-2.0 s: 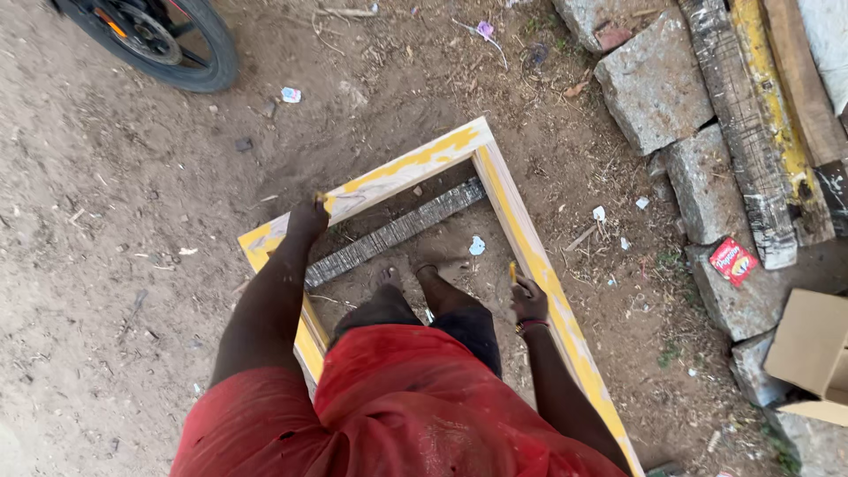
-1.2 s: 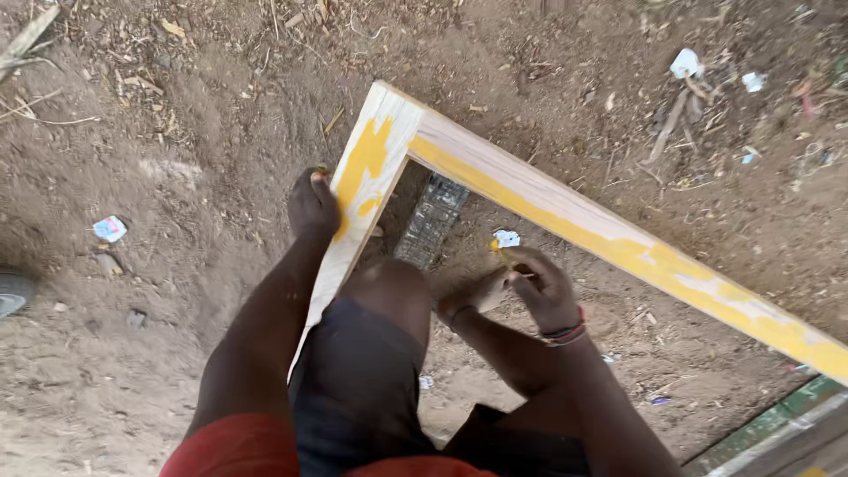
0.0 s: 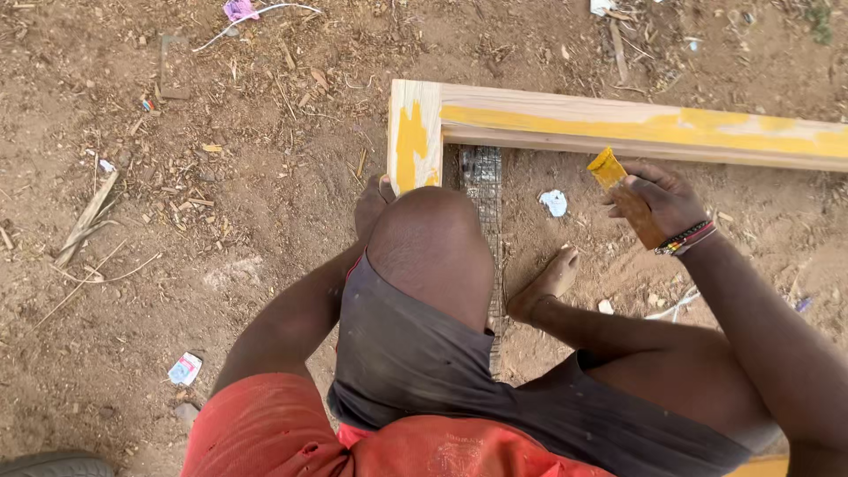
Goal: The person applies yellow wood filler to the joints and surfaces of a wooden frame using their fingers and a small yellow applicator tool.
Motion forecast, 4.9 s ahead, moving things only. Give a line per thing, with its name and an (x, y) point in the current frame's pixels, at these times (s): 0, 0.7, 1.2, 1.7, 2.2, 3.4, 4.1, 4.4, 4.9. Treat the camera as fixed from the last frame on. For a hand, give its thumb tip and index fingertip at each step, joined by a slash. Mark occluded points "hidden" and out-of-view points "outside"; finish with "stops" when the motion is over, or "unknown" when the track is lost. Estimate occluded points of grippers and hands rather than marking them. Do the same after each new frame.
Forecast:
small yellow-stained scraper: (616, 183) (697, 120) (671, 122) (502, 132) (463, 117) (457, 116) (456, 112) (455, 111) (460, 98)
lump of yellow wood filler: hidden (385, 175) (475, 48) (458, 7) (437, 31) hidden hidden hidden hidden
left hand: (391, 205)/(394, 221) (373, 157)/(393, 173) (474, 74)/(491, 64) (476, 9)/(483, 17) (455, 42)/(426, 27) (457, 60)/(437, 51) (456, 53)/(431, 35) (448, 50)/(427, 40) (446, 47)/(424, 40)
right hand: (633, 182)/(620, 172) (711, 122)/(703, 104) (685, 110)/(671, 108) (512, 145)/(507, 133) (478, 147)/(466, 128) (457, 123)/(462, 117) (482, 131)/(487, 132) (474, 121)/(459, 105) (474, 105)/(465, 92)

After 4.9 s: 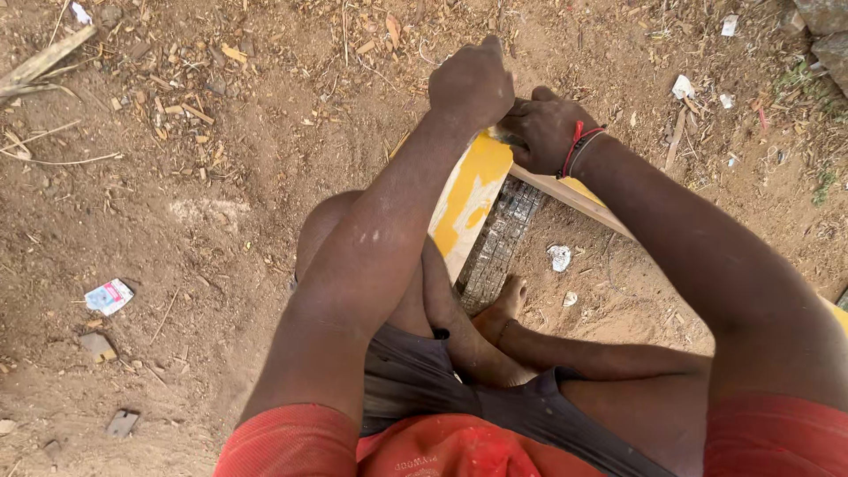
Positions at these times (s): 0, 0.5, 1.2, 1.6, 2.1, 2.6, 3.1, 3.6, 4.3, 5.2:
small yellow-stained scraper: (498, 134) hidden hidden (503, 142) (497, 166) (491, 188) (515, 134) (530, 138) (497, 132) (531, 151)
left hand: (509, 76)/(487, 56) (511, 75)/(491, 55) (513, 75)/(499, 53) (515, 89)/(503, 65) (514, 81)/(493, 60) (509, 79)/(503, 50) (511, 78)/(505, 57) (504, 74)/(498, 52) (504, 75)/(498, 49) (510, 78)/(504, 57)
right hand: (511, 148)/(504, 129) (520, 132)/(513, 119) (483, 187)/(487, 178) (517, 154)/(508, 138) (535, 117)/(534, 114) (498, 191)/(496, 184) (520, 141)/(513, 122) (550, 163)/(543, 156) (504, 142)/(507, 137) (547, 158)/(538, 148)

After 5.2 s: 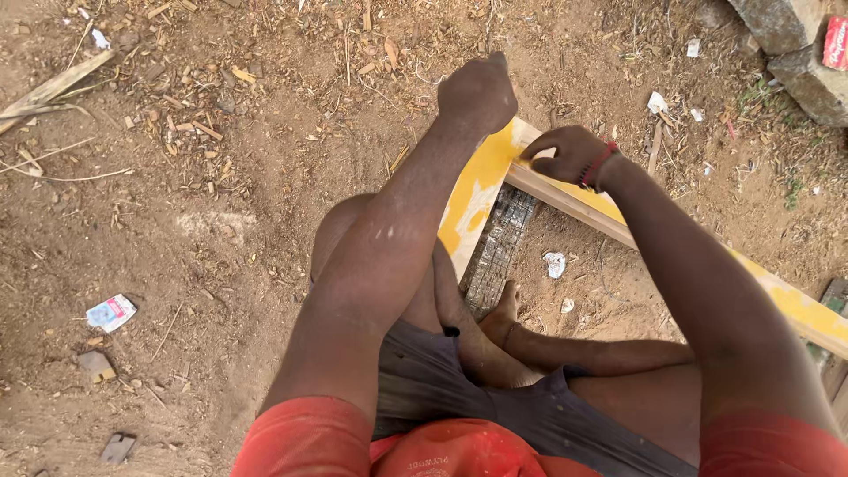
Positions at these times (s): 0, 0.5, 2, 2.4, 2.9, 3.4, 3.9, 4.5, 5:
small yellow-stained scraper: (519, 159) (520, 155) (496, 174) (517, 152) (643, 181) (672, 233) (484, 145) (481, 132) (538, 188)
left hand: (499, 92)/(493, 73) (504, 101)/(497, 81) (496, 102)/(493, 88) (503, 103)/(494, 87) (497, 157)/(501, 119) (526, 132)/(537, 93) (483, 80)/(472, 41) (478, 95)/(471, 47) (475, 89)/(473, 47)
right hand: (534, 165)/(526, 157) (535, 163)/(545, 164) (502, 184)/(501, 173) (519, 162)/(514, 142) (646, 183)/(641, 163) (687, 231)/(665, 219) (494, 166)/(483, 143) (496, 141)/(489, 127) (471, 184)/(482, 185)

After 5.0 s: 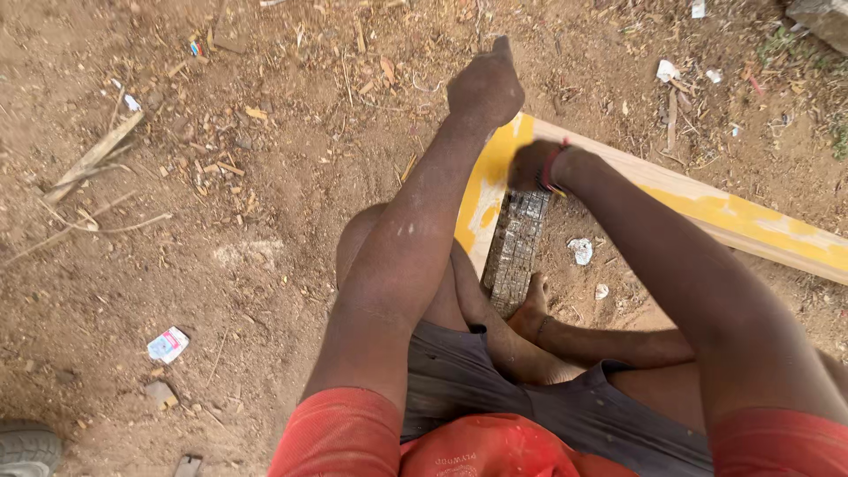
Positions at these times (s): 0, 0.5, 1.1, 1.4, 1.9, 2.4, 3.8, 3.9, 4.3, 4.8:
small yellow-stained scraper: (585, 171) (660, 223) (618, 177) (605, 175) (592, 194) (584, 197) (594, 171) (595, 176) (622, 145) (609, 146)
left hand: (503, 83)/(496, 40) (488, 125)/(479, 116) (495, 157)/(484, 99) (483, 149)/(474, 93) (491, 141)/(469, 81) (464, 127)/(456, 82) (484, 113)/(478, 86) (478, 111)/(471, 85) (483, 112)/(474, 89) (499, 99)/(472, 88)
right hand: (513, 177)/(525, 175) (671, 236)/(655, 216) (614, 196)/(598, 173) (608, 189)/(594, 168) (601, 214)/(585, 185) (590, 214)/(570, 187) (603, 188)/(581, 162) (597, 189)/(580, 163) (628, 160)/(618, 139) (612, 163)/(597, 140)

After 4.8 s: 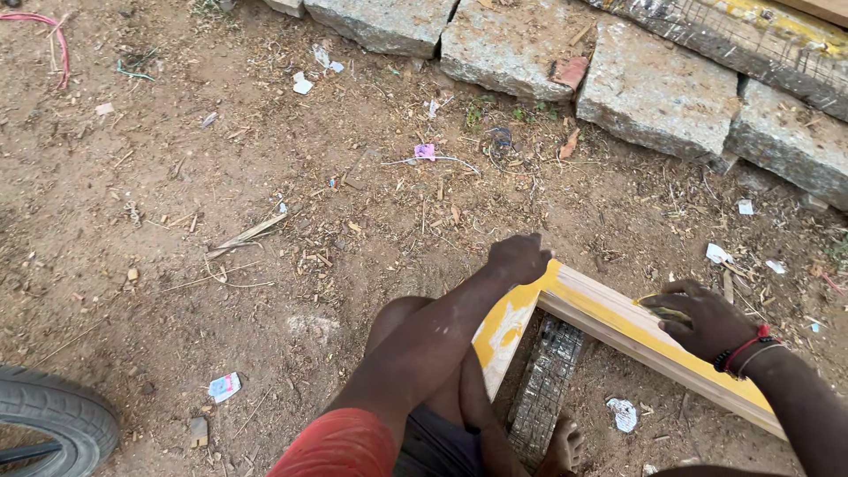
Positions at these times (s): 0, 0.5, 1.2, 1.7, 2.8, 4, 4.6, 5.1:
small yellow-stained scraper: (659, 309) (663, 298) (584, 251) (574, 253) (583, 276) (603, 258) (591, 273) (595, 264)
lump of yellow wood filler: hidden hidden (543, 216) (556, 221) (561, 227) (568, 232) (568, 231) (583, 243)
left hand: (552, 253)/(535, 244) (556, 249)/(547, 230) (551, 223)/(537, 208) (562, 233)/(551, 214) (561, 235)/(559, 226) (573, 241)/(567, 235) (576, 245)/(565, 238) (585, 258)/(580, 244)
right hand: (662, 324)/(647, 302) (679, 325)/(659, 304) (592, 271)/(577, 261) (581, 272)/(567, 261) (593, 283)/(588, 280) (613, 265)/(612, 259) (601, 275)/(600, 274) (606, 263)/(605, 267)

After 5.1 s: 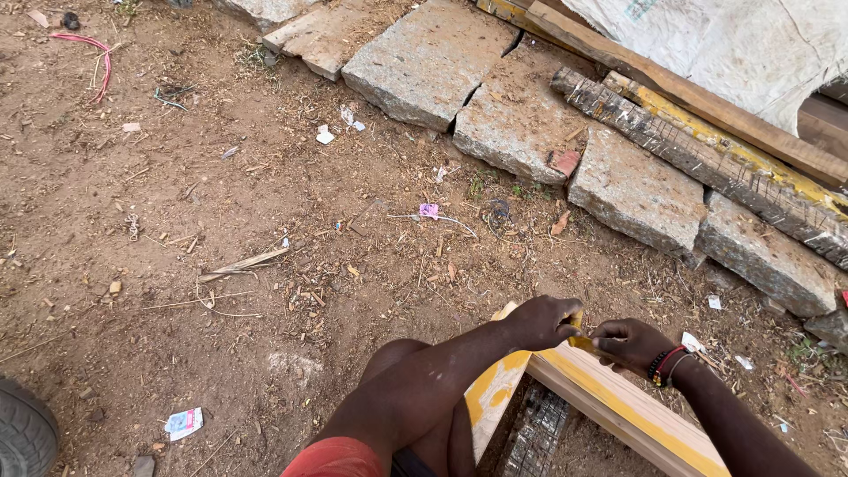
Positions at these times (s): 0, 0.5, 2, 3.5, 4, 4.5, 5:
small yellow-stained scraper: (584, 343) (590, 353) (579, 328) (575, 353) stops
lump of yellow wood filler: (576, 318) (586, 329) (530, 260) (503, 242) (503, 252) (508, 248) hidden
left hand: (578, 333)/(573, 319) (584, 344)/(582, 329) (533, 266)/(537, 267) (512, 244)/(514, 252) (520, 263)/(511, 265) (517, 254)/(518, 255) (515, 243)/(519, 252)
right hand: (595, 342)/(593, 347) (596, 349)/(598, 356) (593, 331)/(593, 338) (585, 354)/(588, 359) stops

